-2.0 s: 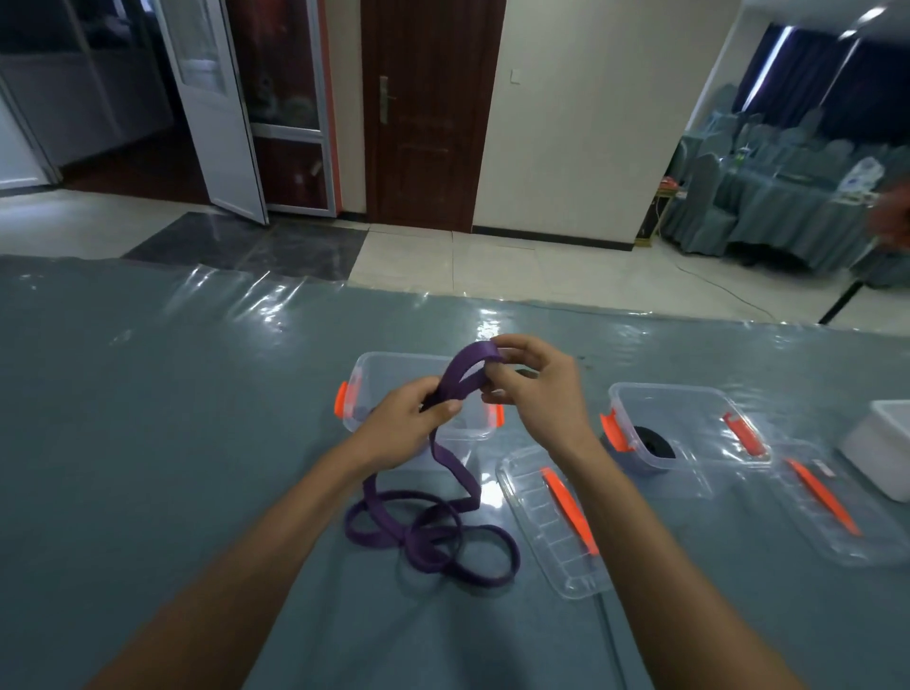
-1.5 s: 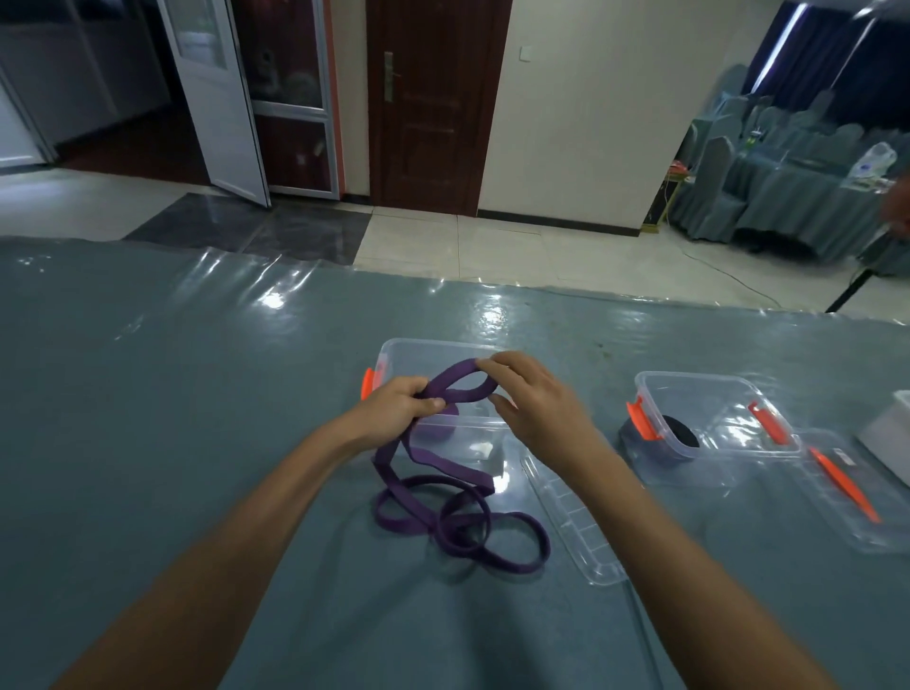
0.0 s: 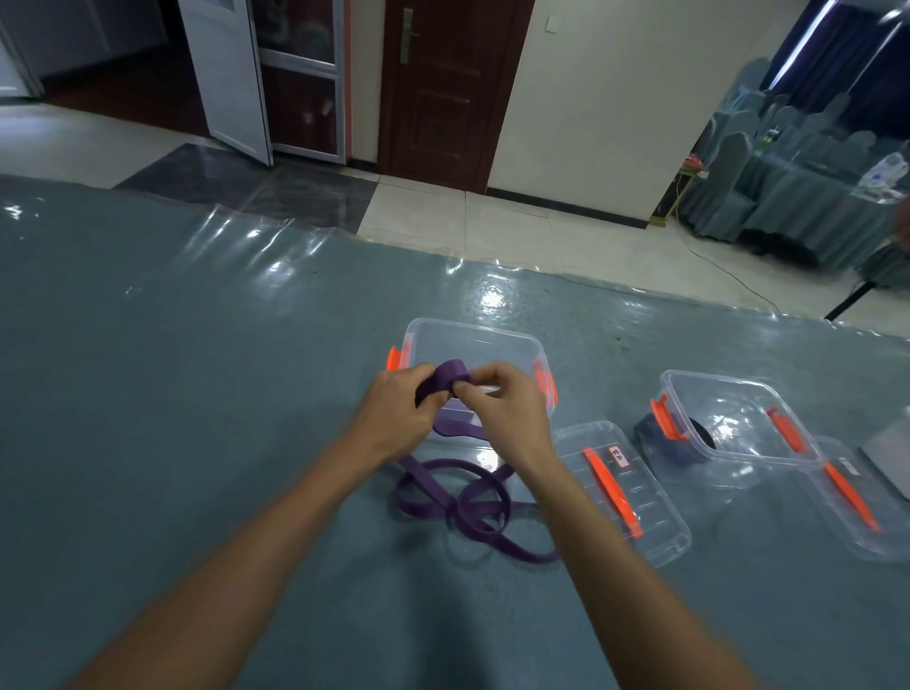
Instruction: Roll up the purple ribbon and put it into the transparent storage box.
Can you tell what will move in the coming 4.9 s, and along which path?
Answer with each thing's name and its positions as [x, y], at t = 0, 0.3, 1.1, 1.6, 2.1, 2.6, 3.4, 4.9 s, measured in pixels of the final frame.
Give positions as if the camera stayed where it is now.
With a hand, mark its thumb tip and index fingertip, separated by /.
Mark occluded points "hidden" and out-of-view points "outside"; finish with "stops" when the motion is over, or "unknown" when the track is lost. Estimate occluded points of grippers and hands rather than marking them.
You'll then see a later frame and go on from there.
purple ribbon: [446, 381] [449, 394] [453, 397] [469, 389] [454, 418] [466, 401] [471, 396] [471, 362]
left hand: [443, 391]/[437, 396] [436, 406]/[430, 409] [450, 408]/[456, 395] [466, 397]/[465, 368] [450, 428]/[458, 408] [464, 405]/[470, 383] [468, 401]/[467, 371] [459, 372]/[462, 336]
right hand: [458, 384]/[464, 379] [467, 405]/[450, 388] [465, 414]/[459, 388] [480, 400]/[471, 382] [466, 429]/[463, 403] [481, 414]/[478, 391] [482, 409]/[478, 386] [484, 462]/[490, 419]

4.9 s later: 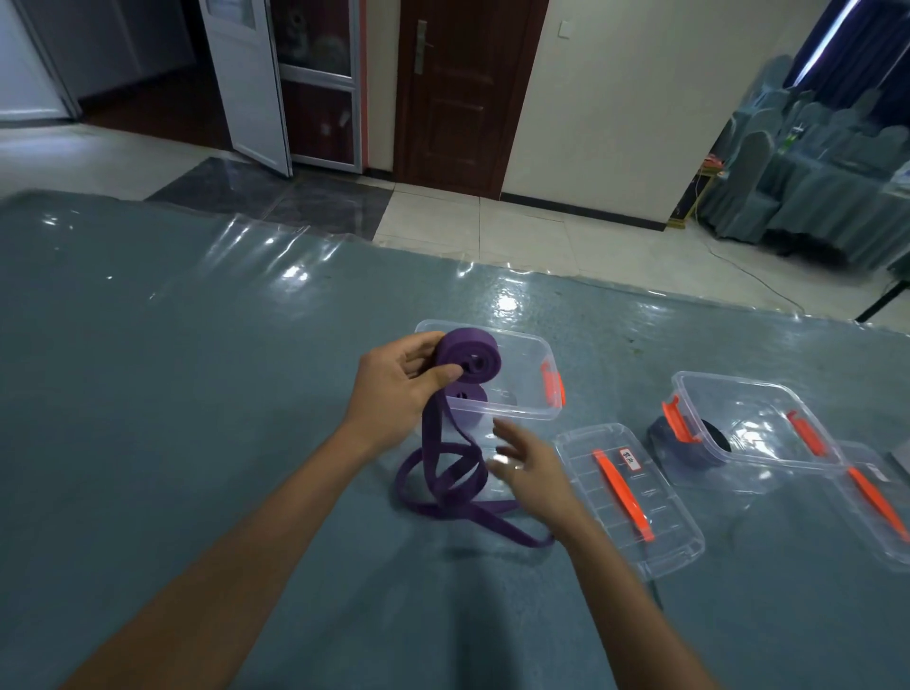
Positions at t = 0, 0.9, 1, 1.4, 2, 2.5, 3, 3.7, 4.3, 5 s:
purple ribbon: [469, 359] [448, 316] [453, 314] [449, 316] [491, 342] [547, 434] [603, 456] [660, 454] [674, 423] [662, 430]
left hand: [458, 369]/[460, 333] [438, 330]/[437, 294] [445, 328]/[444, 291] [439, 327]/[435, 286] [482, 358]/[477, 317] [534, 436]/[543, 411] [595, 459]/[595, 420] [644, 475]/[655, 445] [669, 430]/[661, 396] [653, 428]/[656, 395]
right hand: [488, 459]/[494, 417] [425, 487]/[433, 433] [428, 472]/[433, 453] [485, 409]/[494, 397] [512, 437]/[508, 413] [560, 438]/[559, 395] [619, 467]/[616, 436] [677, 468]/[677, 431] [687, 432]/[680, 402] [671, 437]/[682, 399]

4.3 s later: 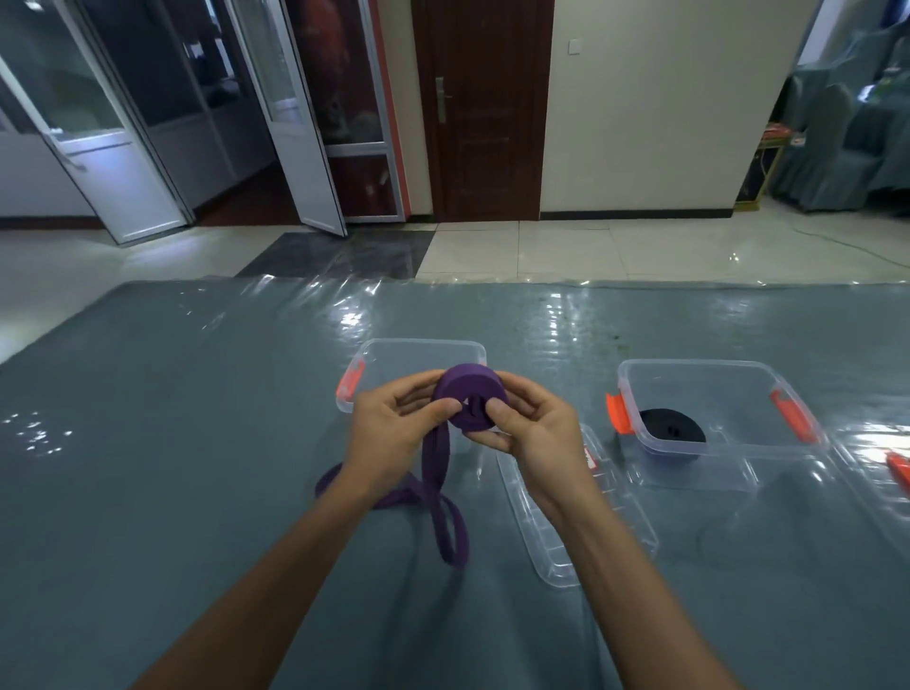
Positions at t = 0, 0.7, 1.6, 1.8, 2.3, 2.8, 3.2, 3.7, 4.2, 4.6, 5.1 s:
purple ribbon: [469, 398] [461, 405] [400, 345] [386, 303] [292, 264] [231, 227] [242, 251] [251, 269] [286, 392] [289, 388] [287, 405]
left hand: [457, 405]/[449, 373] [449, 404]/[444, 373] [382, 356]/[373, 325] [346, 313]/[335, 279] [244, 272]/[231, 240] [202, 240]/[188, 206] [209, 267]/[189, 236] [235, 281]/[224, 248] [280, 391]/[295, 369] [278, 392]/[275, 361] [282, 410]/[280, 382]
right hand: [487, 406]/[485, 378] [482, 413]/[480, 375] [416, 452]/[417, 421] [372, 460]/[365, 431] [314, 424]/[315, 424] [345, 297]/[332, 295] [340, 418]/[323, 428] [316, 433]/[308, 424] [295, 396]/[293, 366] [310, 394]/[305, 368] [302, 409]/[307, 386]

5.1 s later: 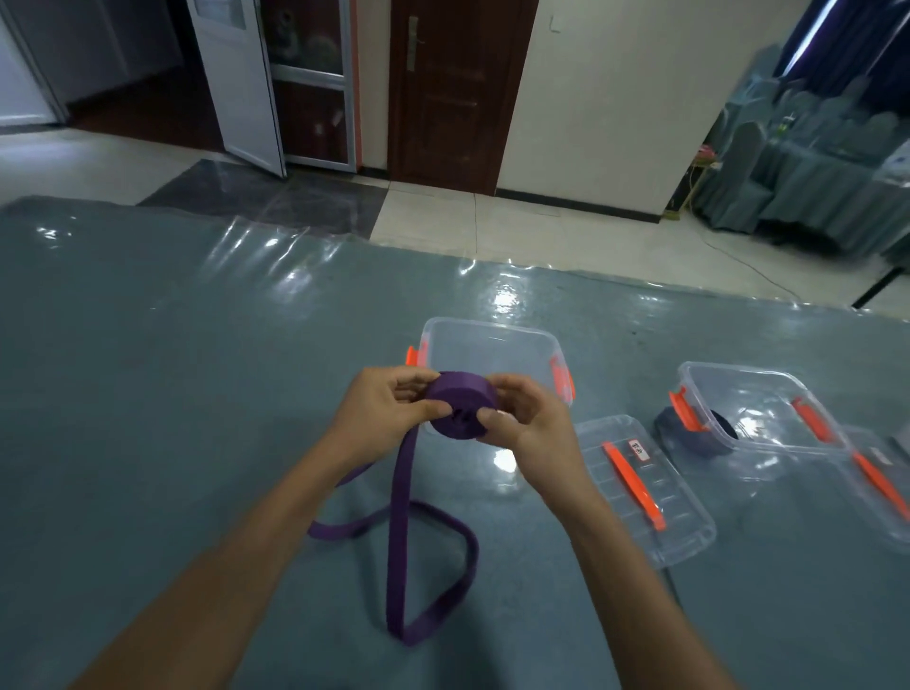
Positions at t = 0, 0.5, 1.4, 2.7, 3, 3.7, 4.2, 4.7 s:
purple ribbon: [461, 405] [478, 379] [478, 406] [479, 419] [492, 406] [484, 423] [497, 403] [485, 425]
left hand: [451, 410]/[454, 379] [459, 391]/[456, 356] [466, 406]/[462, 375] [458, 415]/[469, 388] [475, 397]/[476, 369] [469, 423]/[479, 400] [477, 411]/[472, 377] [474, 425]/[484, 397]
right hand: [481, 412]/[485, 385] [501, 387]/[504, 360] [501, 407]/[502, 371] [503, 420]/[496, 377] [518, 414]/[518, 375] [510, 429]/[496, 390] [522, 420]/[537, 385] [507, 425]/[496, 397]

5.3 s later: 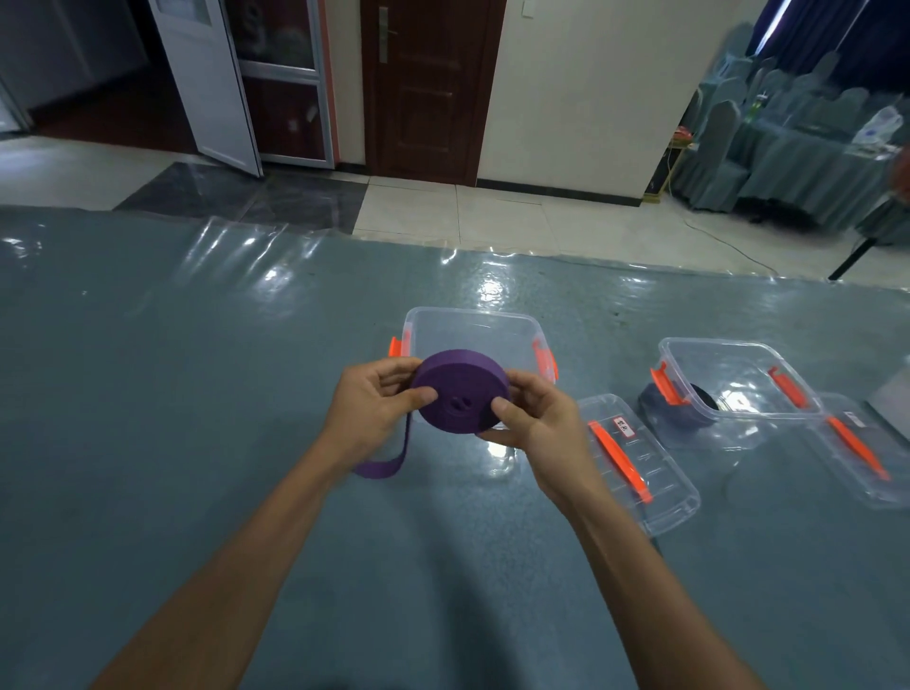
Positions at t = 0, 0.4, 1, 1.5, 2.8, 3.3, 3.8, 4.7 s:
purple ribbon: [461, 393] [469, 411] [478, 399] [466, 430] [484, 373] [471, 345] [458, 373] [464, 373]
left hand: [435, 395]/[432, 366] [457, 405]/[455, 369] [449, 415]/[449, 388] [452, 413]/[455, 384] [462, 343]/[459, 338] [450, 329]/[455, 327] [448, 369]/[442, 372] [519, 360]/[520, 362]
right hand: [493, 404]/[491, 378] [484, 411]/[482, 385] [497, 410]/[496, 393] [485, 436]/[464, 383] [485, 407]/[502, 345] [472, 367]/[485, 327] [467, 397]/[458, 355] [547, 360]/[542, 346]

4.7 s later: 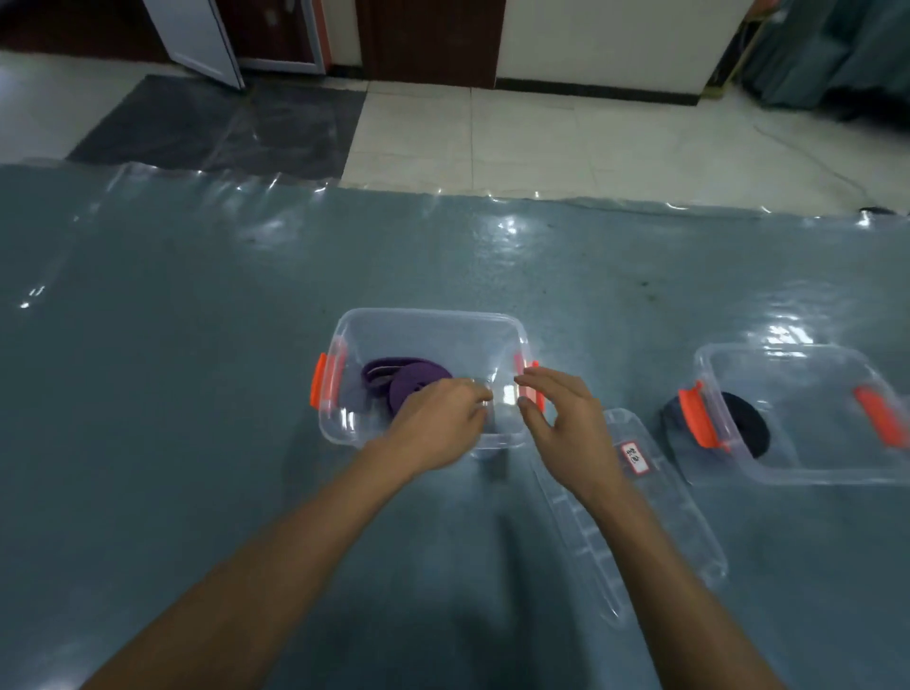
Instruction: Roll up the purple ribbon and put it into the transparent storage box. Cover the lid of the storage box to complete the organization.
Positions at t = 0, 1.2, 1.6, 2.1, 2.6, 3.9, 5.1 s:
clear lid with orange handle: [636, 505] [609, 525] [619, 530] [647, 502] [475, 406] [427, 373] [434, 371]
left hand: [483, 404]/[489, 400] [602, 637]/[607, 582] [585, 546]/[578, 503] [568, 478]/[568, 434] [377, 428]/[382, 408] [462, 394]/[452, 356] [355, 381]/[330, 360]
right hand: [525, 404]/[519, 382] [693, 606]/[710, 578] [726, 620]/[743, 579] [804, 623]/[825, 584] [592, 456]/[589, 423] [516, 388]/[517, 386] [431, 395]/[450, 352]

